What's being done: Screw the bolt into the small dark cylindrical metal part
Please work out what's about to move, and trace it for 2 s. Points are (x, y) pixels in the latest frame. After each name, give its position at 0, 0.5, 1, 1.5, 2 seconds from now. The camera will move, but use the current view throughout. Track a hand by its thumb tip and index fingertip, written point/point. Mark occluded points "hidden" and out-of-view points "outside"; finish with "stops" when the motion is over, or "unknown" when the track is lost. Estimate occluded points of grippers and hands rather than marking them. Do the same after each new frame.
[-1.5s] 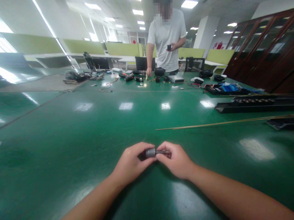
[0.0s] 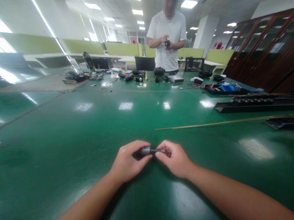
dark metal cylinder with bolt: (147, 150) (146, 150) (145, 150) (145, 148) (140, 144)
left hand: (150, 155)/(150, 148) (149, 154)/(149, 147) (147, 153)/(148, 146) (146, 152)/(146, 144) (143, 147)/(141, 141)
right hand: (156, 154)/(157, 154) (157, 154)/(158, 153) (157, 154)/(158, 153) (157, 152)/(158, 152) (159, 149)/(160, 149)

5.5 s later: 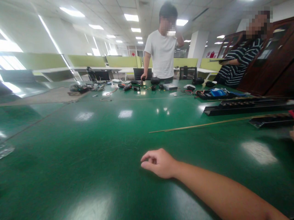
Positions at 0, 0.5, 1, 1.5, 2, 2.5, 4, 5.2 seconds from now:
dark metal cylinder with bolt: hidden hidden (92, 159) (143, 149) (143, 147) (146, 145) (146, 147) (144, 143)
right hand: (141, 167)/(141, 164) (141, 167)/(141, 164) (141, 168)/(143, 166) (149, 159)/(150, 154) (150, 159)/(151, 149) (150, 157)/(151, 147) (151, 148)/(150, 152) (150, 146)/(151, 150)

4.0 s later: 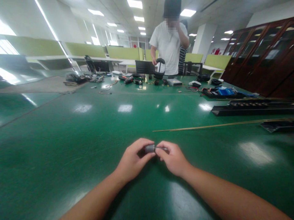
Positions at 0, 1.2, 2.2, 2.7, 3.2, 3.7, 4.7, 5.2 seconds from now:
dark metal cylinder with bolt: (151, 149) (149, 144) (147, 142) (146, 141) (145, 140) (136, 137) hidden hidden
left hand: (153, 153)/(154, 145) (151, 150)/(150, 140) (150, 147)/(148, 137) (150, 145)/(146, 135) (150, 145)/(146, 135) (141, 138)/(134, 135) unknown
right hand: (156, 150)/(156, 154) (156, 148)/(156, 152) (156, 148)/(157, 152) (157, 147)/(157, 152) (156, 149)/(156, 153) (156, 148)/(157, 156) (152, 154)/(155, 162) (151, 154)/(154, 163)

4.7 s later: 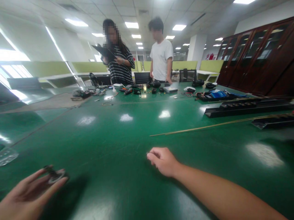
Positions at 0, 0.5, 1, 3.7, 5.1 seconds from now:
dark metal cylinder with bolt: hidden hidden hidden (111, 155) (144, 156)
right hand: (148, 155)/(151, 163) (147, 156)/(150, 164) (146, 158)/(147, 164) (145, 167)/(145, 164) (150, 157)/(147, 155)

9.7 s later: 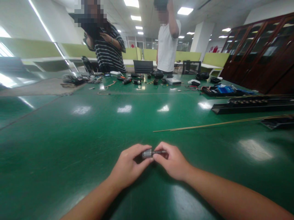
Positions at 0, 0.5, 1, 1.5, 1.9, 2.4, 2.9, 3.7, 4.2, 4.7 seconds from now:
dark metal cylinder with bolt: (149, 153) (147, 153) (147, 152) (146, 152) (146, 151) (143, 149) (127, 136) (92, 146) hidden hidden
left hand: (152, 158)/(152, 150) (151, 157)/(150, 149) (150, 156)/(149, 149) (149, 156)/(149, 149) (149, 155)/(148, 148) (146, 152)/(145, 146) (131, 136)/(125, 138) (104, 150)/(92, 134) unknown
right hand: (155, 156)/(155, 156) (154, 156)/(155, 157) (154, 156)/(155, 157) (154, 156)/(155, 157) (154, 156)/(156, 157) (155, 154)/(156, 156) (156, 150)/(158, 155) (151, 159)/(152, 162) (149, 164)/(150, 165) (149, 165)/(153, 175)

